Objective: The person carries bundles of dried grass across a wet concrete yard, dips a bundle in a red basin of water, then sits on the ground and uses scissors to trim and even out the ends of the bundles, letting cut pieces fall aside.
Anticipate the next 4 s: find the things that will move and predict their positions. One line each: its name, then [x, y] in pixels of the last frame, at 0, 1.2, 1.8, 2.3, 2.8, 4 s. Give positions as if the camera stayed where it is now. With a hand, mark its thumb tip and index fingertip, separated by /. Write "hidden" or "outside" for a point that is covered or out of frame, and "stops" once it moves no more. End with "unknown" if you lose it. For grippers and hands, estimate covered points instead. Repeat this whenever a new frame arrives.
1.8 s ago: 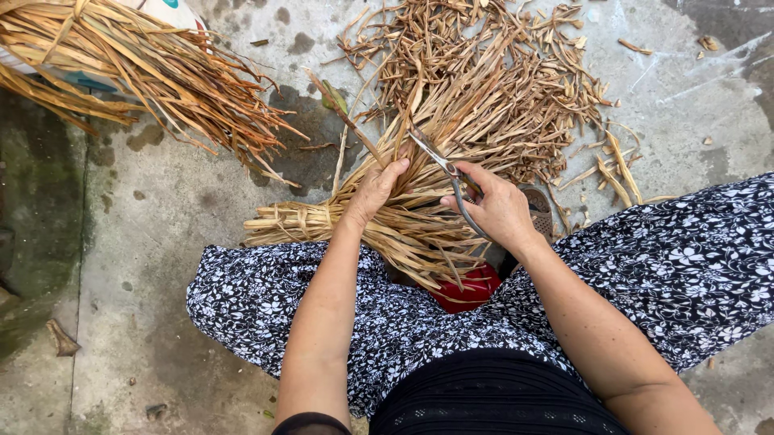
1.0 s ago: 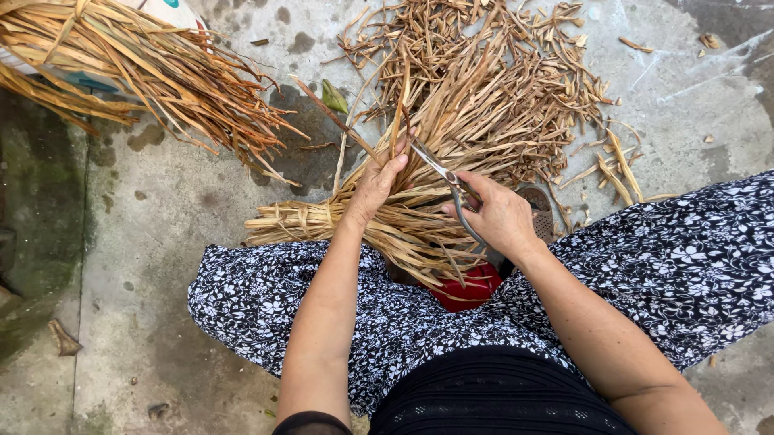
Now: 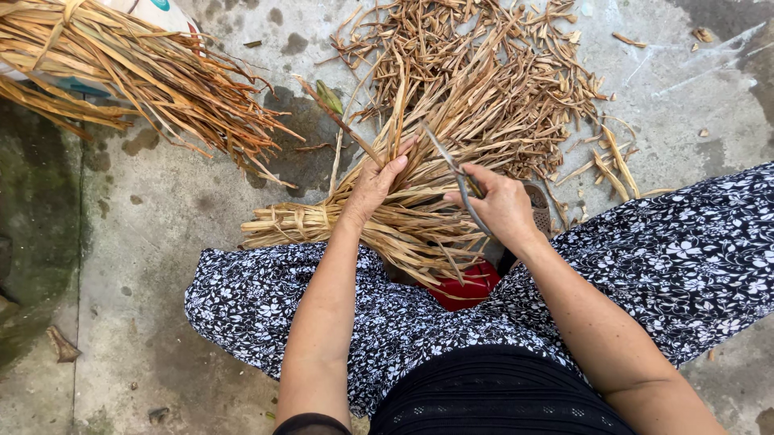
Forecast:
metal scissors: [460, 176] [489, 172] [462, 178] [464, 174] [477, 167] [497, 151]
left hand: [405, 158]/[413, 142] [392, 152]/[386, 125] [379, 144]/[391, 142] [387, 148]/[393, 146] [393, 150]/[396, 145] [393, 157]/[395, 150]
right hand: [446, 199]/[464, 169] [463, 181]/[478, 155] [442, 205]/[461, 172] [446, 199]/[468, 166] [455, 189]/[467, 162] [472, 168]/[484, 148]

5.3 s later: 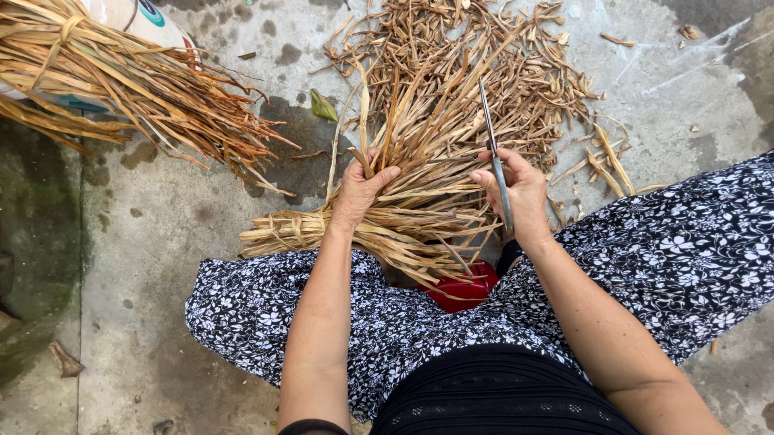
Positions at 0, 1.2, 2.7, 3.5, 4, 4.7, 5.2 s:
metal scissors: [495, 153] [491, 157] [446, 190] [453, 176] [486, 152] [499, 159] [474, 174]
left hand: [395, 169]/[392, 157] [394, 167]/[396, 155] [389, 162]/[394, 150] [393, 173]/[401, 156] [397, 182]/[408, 164] [399, 175]/[408, 163] [405, 177]/[415, 167]
right hand: [473, 177]/[481, 159] [469, 180]/[478, 162] [436, 208]/[448, 185] [443, 192]/[442, 186] [467, 169]/[475, 150] [476, 178]/[487, 156] [453, 199]/[472, 158]

